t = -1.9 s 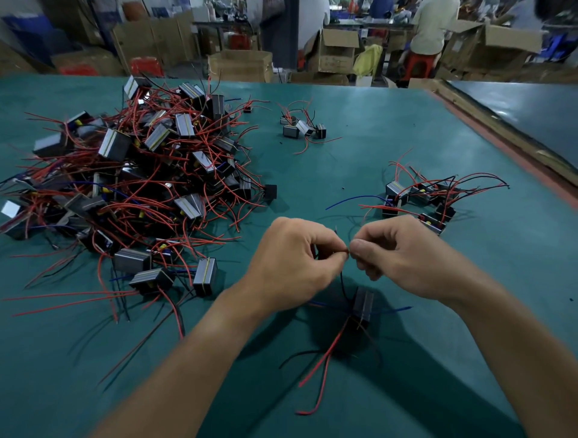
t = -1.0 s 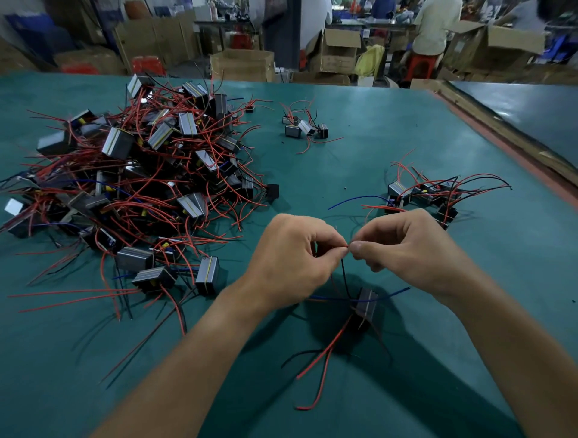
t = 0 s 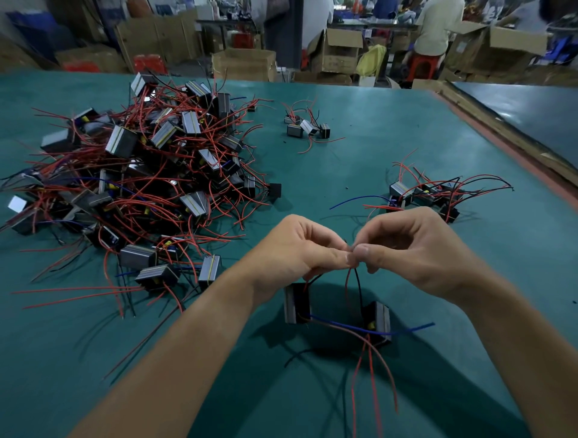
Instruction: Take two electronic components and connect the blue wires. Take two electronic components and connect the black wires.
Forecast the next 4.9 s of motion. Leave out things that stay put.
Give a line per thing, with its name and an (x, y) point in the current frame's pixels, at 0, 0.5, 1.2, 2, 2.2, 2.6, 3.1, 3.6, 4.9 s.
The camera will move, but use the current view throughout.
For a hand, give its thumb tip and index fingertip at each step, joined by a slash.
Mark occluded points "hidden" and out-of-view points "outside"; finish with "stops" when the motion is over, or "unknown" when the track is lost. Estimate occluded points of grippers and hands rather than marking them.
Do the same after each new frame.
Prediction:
small metal-cased module with wires: (377, 322) (376, 326) (374, 324) (390, 185) stops
small metal-cased module with wires: (297, 303) (309, 307) (304, 302) (373, 201) stops
small black module with wires: (210, 271) (210, 271) (210, 271) (210, 271) (210, 271) (210, 271) (210, 271) (291, 307) (366, 265)
small gray metal module with wires: hidden hidden hidden hidden hidden hidden hidden (301, 221) (313, 258)
left hand: (359, 266)/(352, 269) (350, 251)/(350, 258) (353, 256)/(351, 263) (286, 200)/(272, 180) (278, 202)/(249, 177) (236, 205)/(193, 179) (242, 236)/(242, 222) (315, 224)/(313, 213) (329, 265)/(336, 226)
right hand: (348, 252)/(351, 255) (351, 246)/(357, 253) (354, 251)/(365, 265) (435, 183)/(441, 171) (399, 203)/(396, 186) (368, 227)/(360, 217) (349, 253)/(345, 258) (291, 326)/(308, 292) (366, 230)/(367, 227)

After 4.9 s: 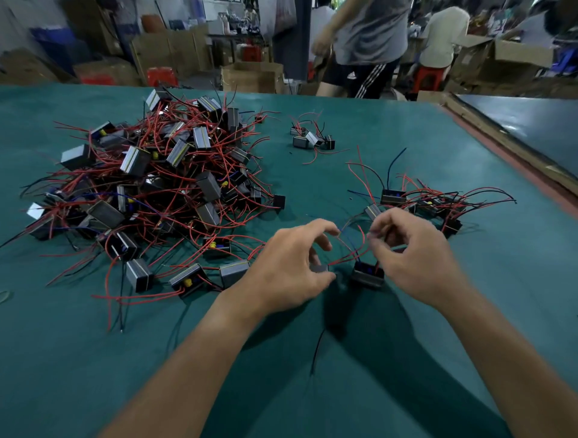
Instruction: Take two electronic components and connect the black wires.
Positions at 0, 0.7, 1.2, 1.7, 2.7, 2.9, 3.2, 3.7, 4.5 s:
small black module with wires: (368, 275) (355, 279) (352, 280) (378, 263) (367, 283) (366, 284) (361, 285) (356, 284) (361, 289)
small gray metal module with wires: (317, 267) (304, 248) (315, 264) (286, 255) (315, 255) (315, 259) (318, 254) (328, 262) (310, 282)
left hand: (333, 274)/(340, 237) (315, 249)/(319, 251) (326, 269)/(334, 266) (277, 204)/(267, 200) (289, 239)/(307, 237) (280, 263)/(320, 252) (321, 267)/(328, 268) (336, 276)/(349, 255) (329, 252)/(325, 268)
right hand: (369, 241)/(371, 238) (369, 240)/(368, 226) (364, 247)/(365, 242) (387, 214)/(386, 213) (371, 224)/(376, 236) (366, 232)/(370, 234) (360, 241)/(367, 237) (363, 232)/(361, 240) (375, 225)/(372, 227)

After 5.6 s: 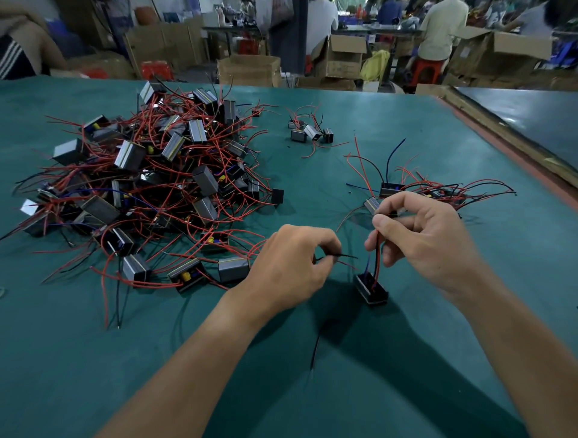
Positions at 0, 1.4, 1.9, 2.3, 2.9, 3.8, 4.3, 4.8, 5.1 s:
small black module with wires: (370, 289) (360, 265) (359, 265) (360, 265) (359, 268) (362, 280) (362, 282) (360, 280) (354, 287)
small gray metal module with wires: hidden hidden (325, 275) (322, 286) (325, 288) (330, 287) (333, 291) (322, 292) (319, 300)
left hand: (332, 256)/(338, 256) (353, 246)/(312, 275) (343, 232)/(350, 233) (349, 233)/(359, 227) (354, 244)/(360, 247) (358, 248)/(366, 245) (359, 252)/(358, 258) (352, 246)/(352, 258) (353, 251)/(353, 263)
right hand: (374, 218)/(380, 221) (365, 230)/(371, 228) (358, 233)/(362, 233) (358, 229)/(358, 223) (354, 238)/(357, 229) (356, 236)/(358, 244) (360, 243)/(367, 258) (365, 241)/(362, 246) (360, 249)/(361, 250)

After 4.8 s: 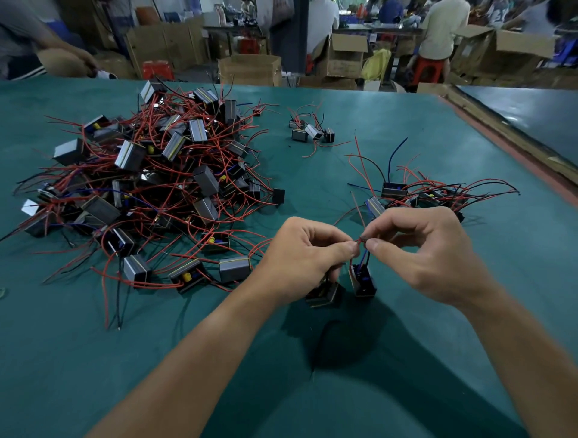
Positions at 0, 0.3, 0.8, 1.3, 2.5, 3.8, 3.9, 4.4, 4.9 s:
small black module with wires: (362, 281) (356, 288) (355, 290) (356, 289) (350, 292) (346, 299) stops
small gray metal module with wires: (323, 294) (321, 301) (319, 306) (322, 297) (320, 303) (326, 292) (320, 293) stops
left hand: (354, 246)/(354, 259) (354, 251)/(355, 264) (359, 261)/(358, 274) (358, 256)/(357, 270) (356, 257)/(358, 269) (353, 249)/(354, 266) (353, 249)/(352, 263) (356, 256)/(357, 266) (356, 254)/(357, 262)
right hand: (367, 242)/(364, 247) (362, 250)/(363, 251) (358, 262)/(372, 259) (364, 246)/(365, 248) (362, 253)/(356, 240) (359, 247)/(362, 242) (364, 250)/(357, 243) (367, 256)/(355, 244) (363, 251)/(365, 252)

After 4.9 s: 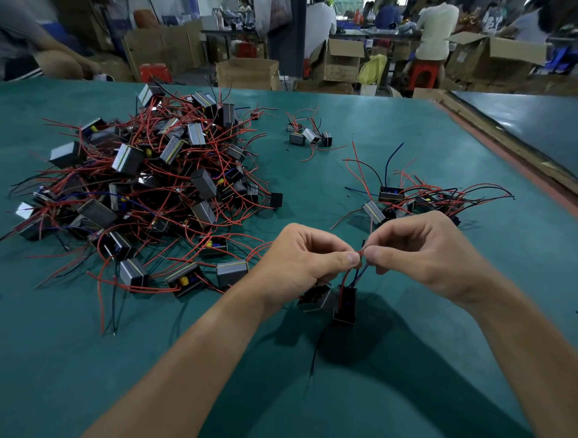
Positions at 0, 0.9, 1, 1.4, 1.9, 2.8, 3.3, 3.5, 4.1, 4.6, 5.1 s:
left hand: (354, 258)/(356, 266) (357, 262)/(360, 273) (365, 267)/(366, 279) (360, 262)/(362, 273) (363, 271)/(365, 280) (354, 257)/(356, 267) (359, 267)/(358, 276) (359, 270)/(363, 279) (365, 270)/(362, 282) stops
right hand: (362, 255)/(363, 256) (364, 258)/(364, 252) (363, 260)/(361, 252) (370, 262)/(363, 242) (369, 269)/(361, 253) (358, 261)/(357, 248) (355, 262)/(364, 263) (370, 264)/(373, 273) (372, 270)/(381, 279) (362, 273)/(374, 279) (364, 239)/(353, 241)

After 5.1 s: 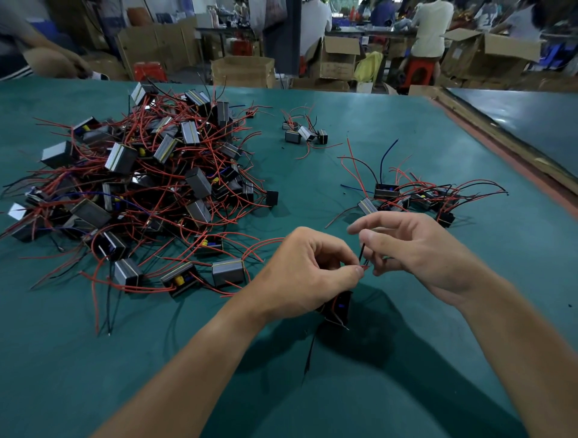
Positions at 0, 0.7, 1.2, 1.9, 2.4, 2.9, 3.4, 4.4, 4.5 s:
small black module with wires: (338, 308) (337, 307) (346, 298) (338, 302) (351, 303) stops
small gray metal module with wires: hidden (320, 294) (320, 285) (322, 273) (324, 288) (326, 290) (323, 286) (331, 290) (331, 291)
left hand: (363, 269)/(356, 280) (355, 259)/(340, 266) (361, 273)/(332, 256) (331, 232)/(334, 236) (349, 243)/(350, 244) (348, 251)/(347, 247) (344, 239)/(343, 243) (355, 246)/(344, 262) (353, 245)/(347, 260)
right hand: (358, 236)/(348, 238) (350, 249)/(350, 246) (369, 223)/(372, 230) (353, 234)/(354, 234) stops

